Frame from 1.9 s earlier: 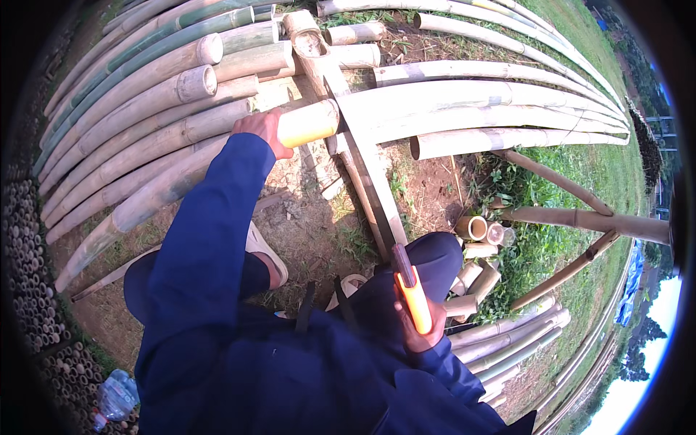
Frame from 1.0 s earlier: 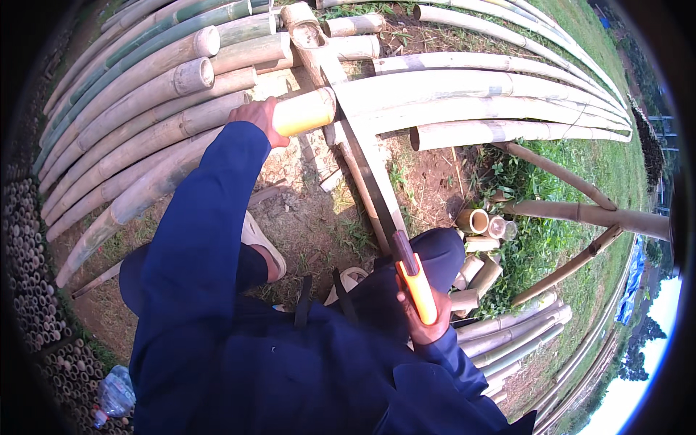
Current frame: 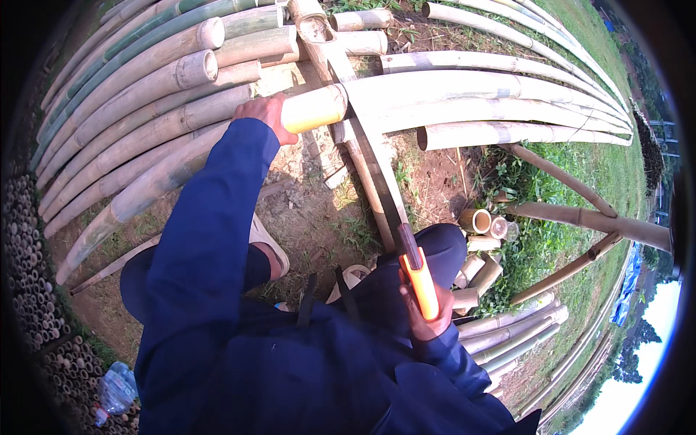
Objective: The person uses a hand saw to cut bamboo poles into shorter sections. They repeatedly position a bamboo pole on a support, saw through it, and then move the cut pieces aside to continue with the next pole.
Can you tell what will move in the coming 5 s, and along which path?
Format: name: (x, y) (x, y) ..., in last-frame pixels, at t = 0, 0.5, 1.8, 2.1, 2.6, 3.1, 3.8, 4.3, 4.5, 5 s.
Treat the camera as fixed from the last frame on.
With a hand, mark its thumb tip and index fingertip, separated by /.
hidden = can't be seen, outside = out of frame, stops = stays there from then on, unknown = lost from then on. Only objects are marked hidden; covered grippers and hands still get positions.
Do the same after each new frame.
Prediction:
hand saw with orange handle: (398, 212) (391, 187) (397, 207) (352, 104) (351, 108) (350, 108) (392, 207) (384, 188) (351, 112) (365, 139)
right hand: (398, 264)/(401, 246) (395, 252)/(395, 239) (398, 271)/(397, 255) (364, 178)/(370, 180) (361, 183)/(367, 187) (362, 186)/(368, 190) (393, 256)/(392, 244) (386, 247)/(384, 238) (361, 185)/(366, 184) (375, 211)/(378, 210)

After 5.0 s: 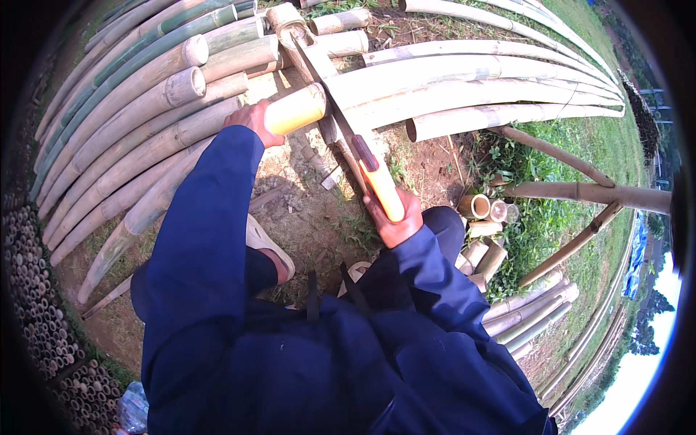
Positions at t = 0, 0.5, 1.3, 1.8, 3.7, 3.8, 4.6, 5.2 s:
hand saw with orange handle: (353, 136) (373, 166) (353, 130) (381, 179) (397, 182) (406, 174) (456, 229) (459, 191)
yellow-green bamboo section: (172, 176) (173, 178) (172, 179) (173, 178) (171, 194) (173, 187) (294, 182) (257, 193)
left hand: (279, 137)/(264, 111) (280, 141)/(266, 114) (280, 139)/(266, 110) (280, 138)/(265, 110) (279, 152)/(265, 121) (280, 152)/(266, 120) (294, 203)/(290, 178) (266, 211)/(276, 190)
right hand: (370, 206)/(373, 204) (383, 226)/(381, 216) (370, 200)/(371, 194) (390, 227)/(388, 221) (418, 237)/(418, 226) (429, 244)/(429, 230) (431, 283)/(437, 278) (409, 237)/(420, 211)

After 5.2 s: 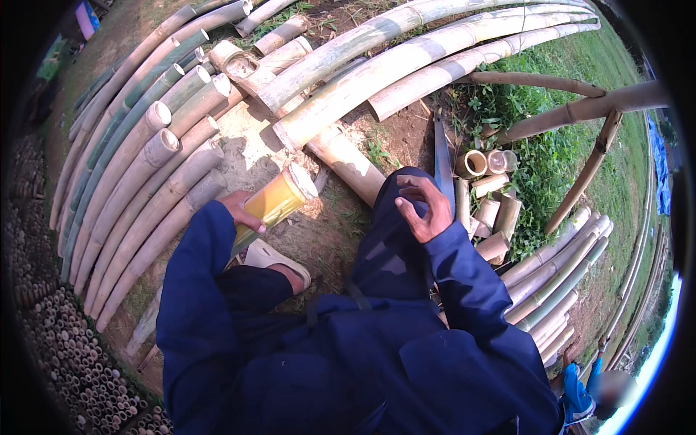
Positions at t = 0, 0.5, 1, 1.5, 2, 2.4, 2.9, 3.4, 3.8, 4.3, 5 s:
yellow-green bamboo section: (248, 217) (181, 282) (196, 266) (195, 278) (115, 201) (125, 83) stops
long pale grey-green bamboo pole: (402, 20) (402, 20) (402, 20) (402, 20) (402, 20) (402, 20) (402, 20) (402, 20) outside outside outside
left hand: (259, 232)/(266, 209) (238, 214)/(220, 183) (184, 293)/(204, 286) (169, 300)/(175, 280) (98, 220)/(112, 212) (143, 276)/(131, 257) (200, 300)/(182, 278) (205, 115)/(194, 121) (270, 93)/(255, 90) (322, 89)/(299, 65) (283, 111)/(267, 84)
right hand: (397, 217)/(402, 188) (309, 172)/(315, 158) (349, 126)/(345, 129) (382, 152)/(372, 144) (316, 135)/(320, 126) (168, 57)/(185, 41) (372, 197)/(369, 173) (377, 163)/(385, 153) (363, 147)/(381, 143) (357, 155)/(378, 152) (362, 150)/(381, 147)

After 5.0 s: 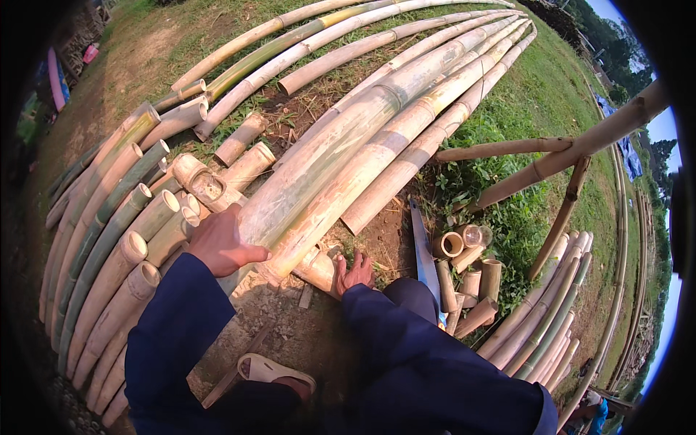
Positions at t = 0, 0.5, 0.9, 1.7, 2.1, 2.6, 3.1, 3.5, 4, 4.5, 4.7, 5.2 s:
long pale grey-green bamboo pole: (375, 103) (324, 201) (302, 203) (235, 284) (216, 317) (276, 226) (286, 209) (279, 227) (194, 289) (184, 316) (198, 310) (198, 310)
thin bamboo measuring stick: (234, 370) (234, 370) (234, 370) (234, 370) (234, 370) (234, 370) (234, 370) (234, 370) (234, 370) (234, 370) (234, 370) (201, 413)
left hand: (262, 256)/(239, 220) (174, 417)/(148, 391) (163, 409)/(142, 388) (175, 406)/(148, 388) (130, 423)/(107, 405) (237, 323)/(208, 299) (227, 329)/(202, 292) (229, 325)/(211, 292) (154, 396)/(129, 370) outside (213, 434)/(212, 423) outside
right hand: (340, 258)/(358, 249) (350, 250)/(364, 242) (381, 234)/(406, 211) (340, 186)/(303, 166) (229, 316)/(202, 307) (208, 362)/(187, 352) (319, 249)/(302, 207) (342, 183)/(306, 164) (218, 285)/(193, 269) (179, 370)/(157, 346) (177, 363)/(157, 350) (284, 313)/(275, 303)

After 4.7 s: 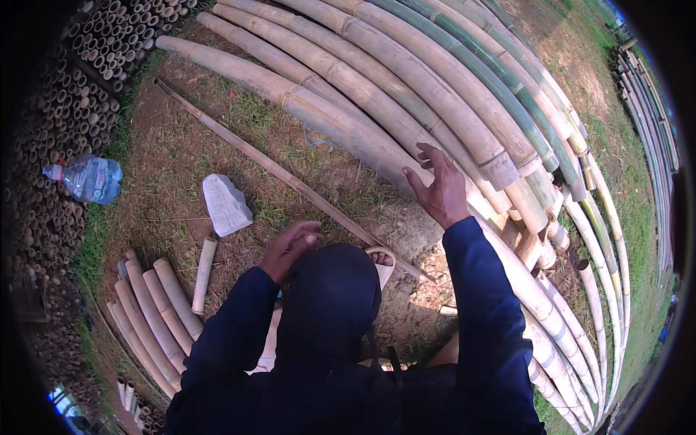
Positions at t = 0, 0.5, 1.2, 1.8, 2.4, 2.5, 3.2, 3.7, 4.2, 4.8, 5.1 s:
thin bamboo measuring stick: (285, 176) (285, 183) (294, 210) (308, 145) (371, 269) (374, 266) (414, 189) (315, 140) (268, 151) (339, 115) (334, 112)
left hand: (309, 237)/(314, 224) (369, 304)/(368, 262) (311, 166)/(313, 173) (306, 99)/(306, 99) (272, 267)/(262, 229) (265, 321)/(257, 274) (273, 334)/(261, 299) (275, 316)/(283, 290) (341, 196)/(343, 154) (406, 200)/(433, 166) (410, 203)/(434, 167)
right hand: (404, 189)/(422, 164) (420, 280)/(427, 269) (442, 285)/(448, 278) (438, 246)/(450, 223) (472, 234)/(481, 209) (469, 233)/(477, 209) (461, 244)/(469, 217) (457, 244)/(466, 221) (484, 228)/(492, 204) (464, 225)/(469, 203) (464, 225)/(468, 202)

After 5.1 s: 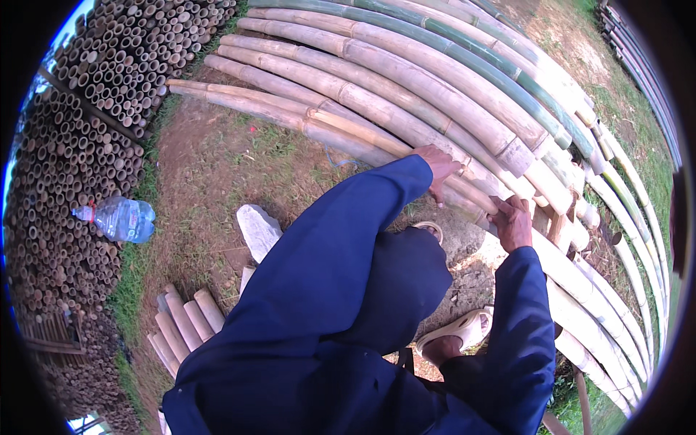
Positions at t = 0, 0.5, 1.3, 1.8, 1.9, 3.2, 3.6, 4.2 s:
hand saw with orange handle: hidden hidden hidden (497, 397) (497, 397) (492, 395) (503, 382) (529, 346)
thin bamboo measuring stick: (348, 126) (352, 110) (372, 141) (419, 156) (423, 153) (403, 149) (365, 136) (372, 140)
left hand: (437, 206)/(454, 167) (451, 193)/(465, 149) (423, 199)/(443, 163) (410, 178)/(434, 152) (409, 178)/(435, 152) (413, 184)/(433, 150) (419, 190)/(436, 160) (427, 192)/(439, 163)
right hand: (492, 219)/(492, 196) (512, 209)/(513, 182) (551, 276)/(567, 245) (457, 411)/(460, 415) (429, 408)/(445, 409) (439, 404)/(450, 401) (459, 409)/(465, 412) (479, 433)/(474, 428)

